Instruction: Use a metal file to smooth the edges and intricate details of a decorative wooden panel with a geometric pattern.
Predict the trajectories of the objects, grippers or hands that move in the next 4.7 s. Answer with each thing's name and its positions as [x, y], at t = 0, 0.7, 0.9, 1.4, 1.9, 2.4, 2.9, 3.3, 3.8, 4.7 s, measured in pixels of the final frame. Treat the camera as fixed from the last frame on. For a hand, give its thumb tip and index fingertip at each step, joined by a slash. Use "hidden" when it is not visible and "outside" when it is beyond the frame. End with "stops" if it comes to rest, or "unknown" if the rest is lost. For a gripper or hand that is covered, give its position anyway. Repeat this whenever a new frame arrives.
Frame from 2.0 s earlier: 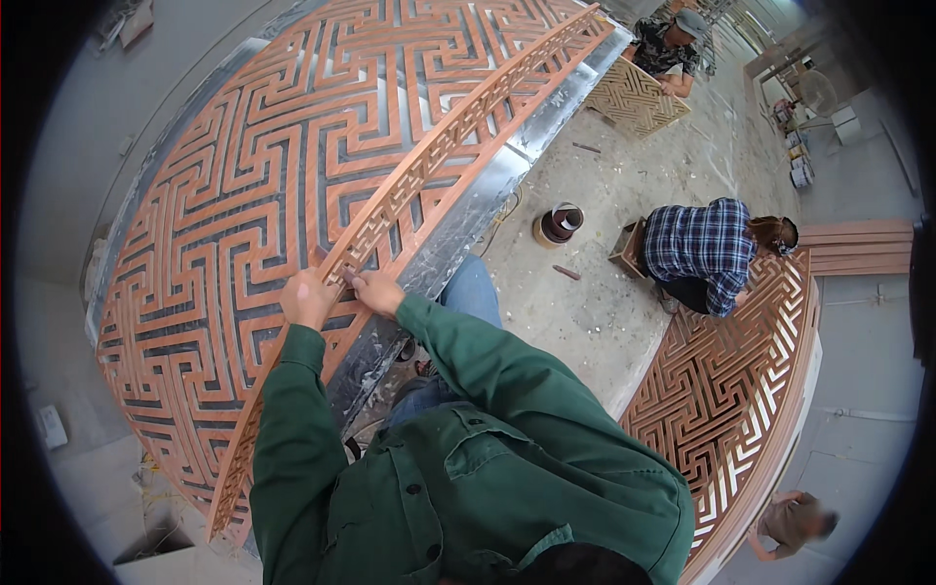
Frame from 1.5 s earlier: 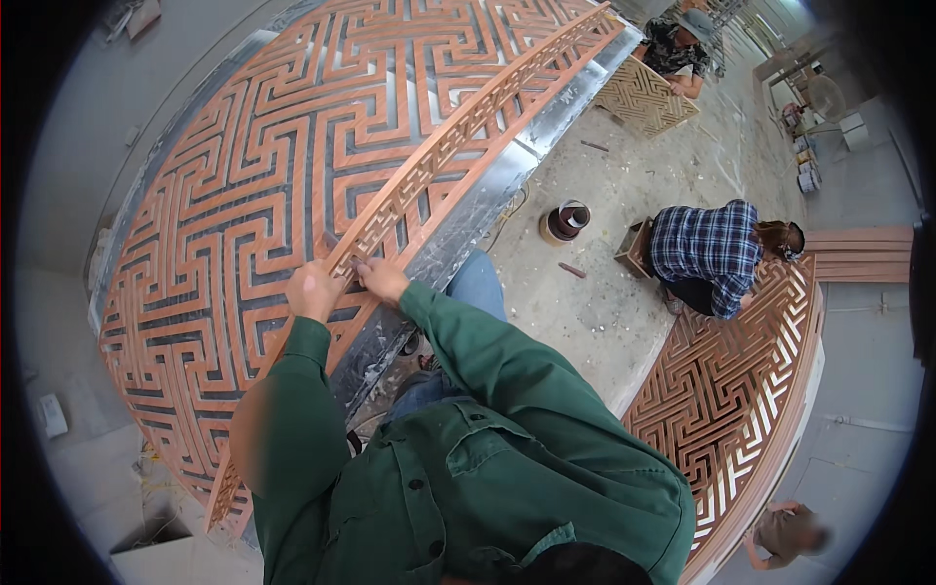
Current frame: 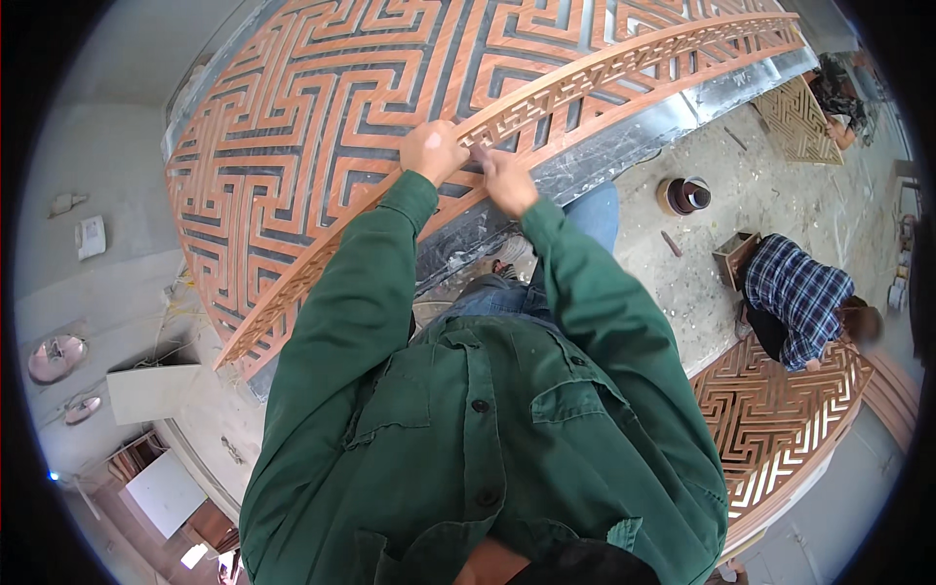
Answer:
flat hand file: [483, 158] [498, 199] [478, 198] [489, 175] [482, 181] [490, 154] [490, 184] [472, 162] [469, 159] [462, 192]
long narrow wooden lattice strip: [500, 124] [468, 142] [458, 147] [465, 137] [461, 136] [458, 134] [460, 138] [466, 140] [469, 138] [482, 134]
left hand: [471, 146]/[456, 139] [434, 173]/[424, 155] [425, 182]/[412, 164] [446, 170]/[428, 157] [441, 166]/[427, 154] [438, 161]/[426, 148] [439, 163]/[429, 151] [443, 162]/[434, 154] [448, 161]/[438, 154] [441, 167]/[427, 156]
right hand: [488, 156]/[486, 158] [513, 220]/[510, 240] [497, 215]/[496, 237] [507, 190]/[507, 209] [506, 204]/[502, 181] [522, 164]/[502, 143] [497, 192]/[491, 199] [471, 155]/[461, 165] [469, 153]/[459, 165] [464, 181]/[457, 191]

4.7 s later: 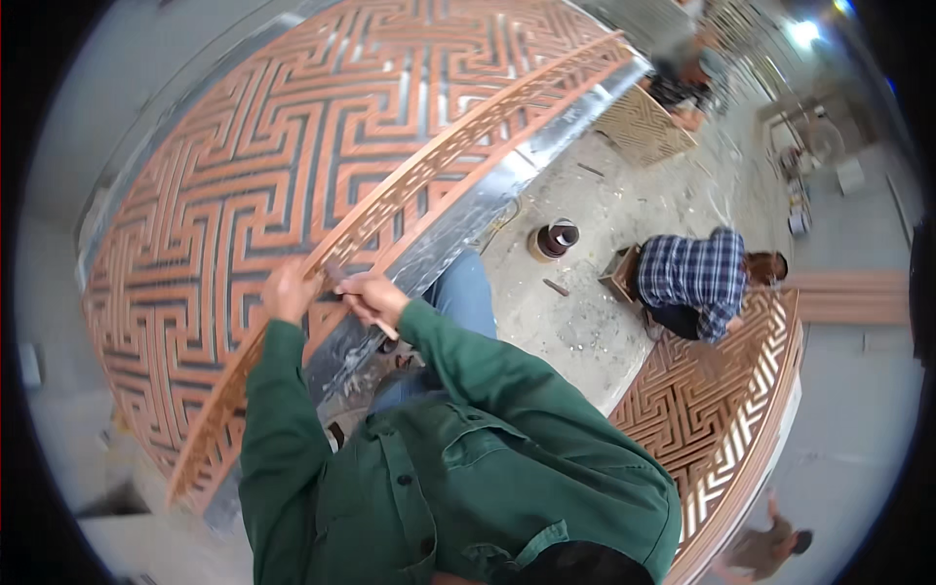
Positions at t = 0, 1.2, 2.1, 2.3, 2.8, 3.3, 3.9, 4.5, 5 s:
flat hand file: [348, 290] [353, 267] [352, 269] [349, 271] [338, 265] [350, 250] [344, 257] [343, 266] [344, 267]
long narrow wooden lattice strip: [355, 234] [347, 237] [346, 248] [341, 246] [351, 226] [368, 215] [352, 224] [340, 238] [342, 237]
right hand: [348, 279]/[343, 289] [347, 255]/[342, 266] [353, 273]/[349, 284] [347, 270]/[342, 280] [338, 267]/[340, 251] [351, 270]/[340, 250] [352, 266]/[336, 246] [369, 293]/[350, 267] [373, 294]/[349, 262]

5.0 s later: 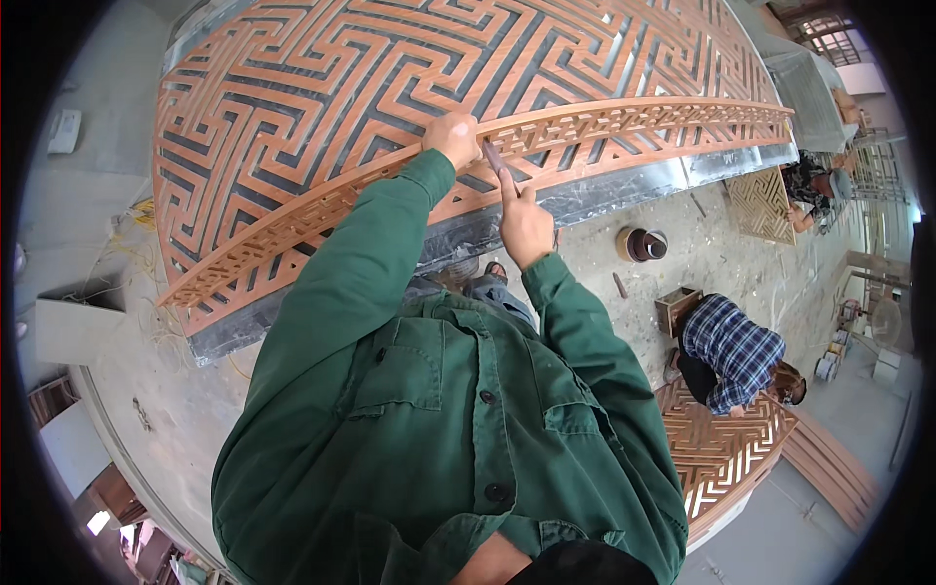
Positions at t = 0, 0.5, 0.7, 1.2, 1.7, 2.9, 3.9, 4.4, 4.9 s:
flat hand file: [497, 165] [499, 163] [493, 162] [502, 162] [499, 180] [481, 165] [477, 155] [485, 175] [502, 195]
right hand: [512, 204]/[506, 164] [512, 202]/[505, 164] [510, 197]/[501, 161] [508, 179]/[502, 154] [504, 193]/[496, 174] [484, 182]/[476, 163] [482, 171]/[484, 170] [487, 186]/[489, 189] [512, 226]/[511, 224]

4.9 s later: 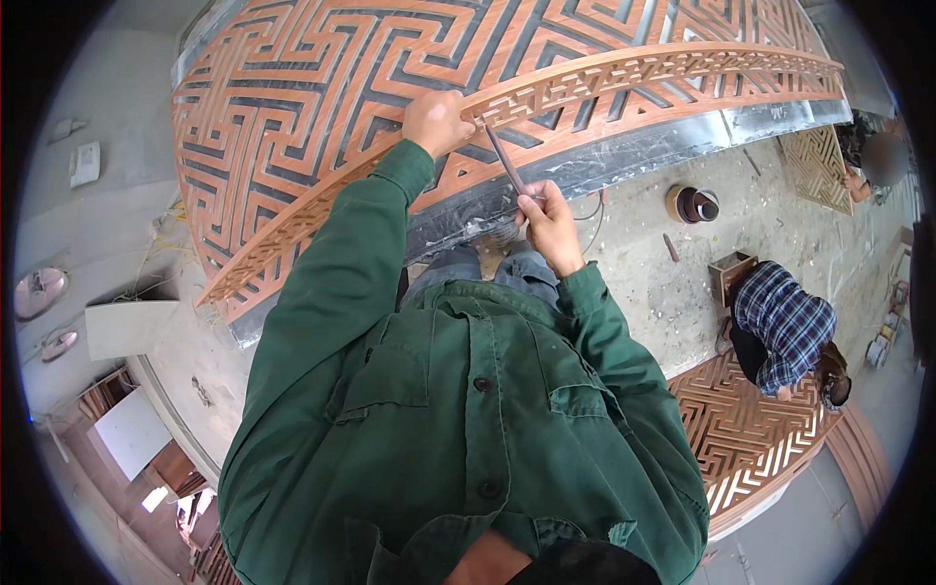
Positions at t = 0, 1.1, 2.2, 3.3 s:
flat hand file: [509, 165] [500, 144] [500, 142] [484, 125]
right hand: [522, 198]/[522, 196] [511, 165]/[512, 158] [507, 153]/[509, 148] [488, 134]/[488, 131]

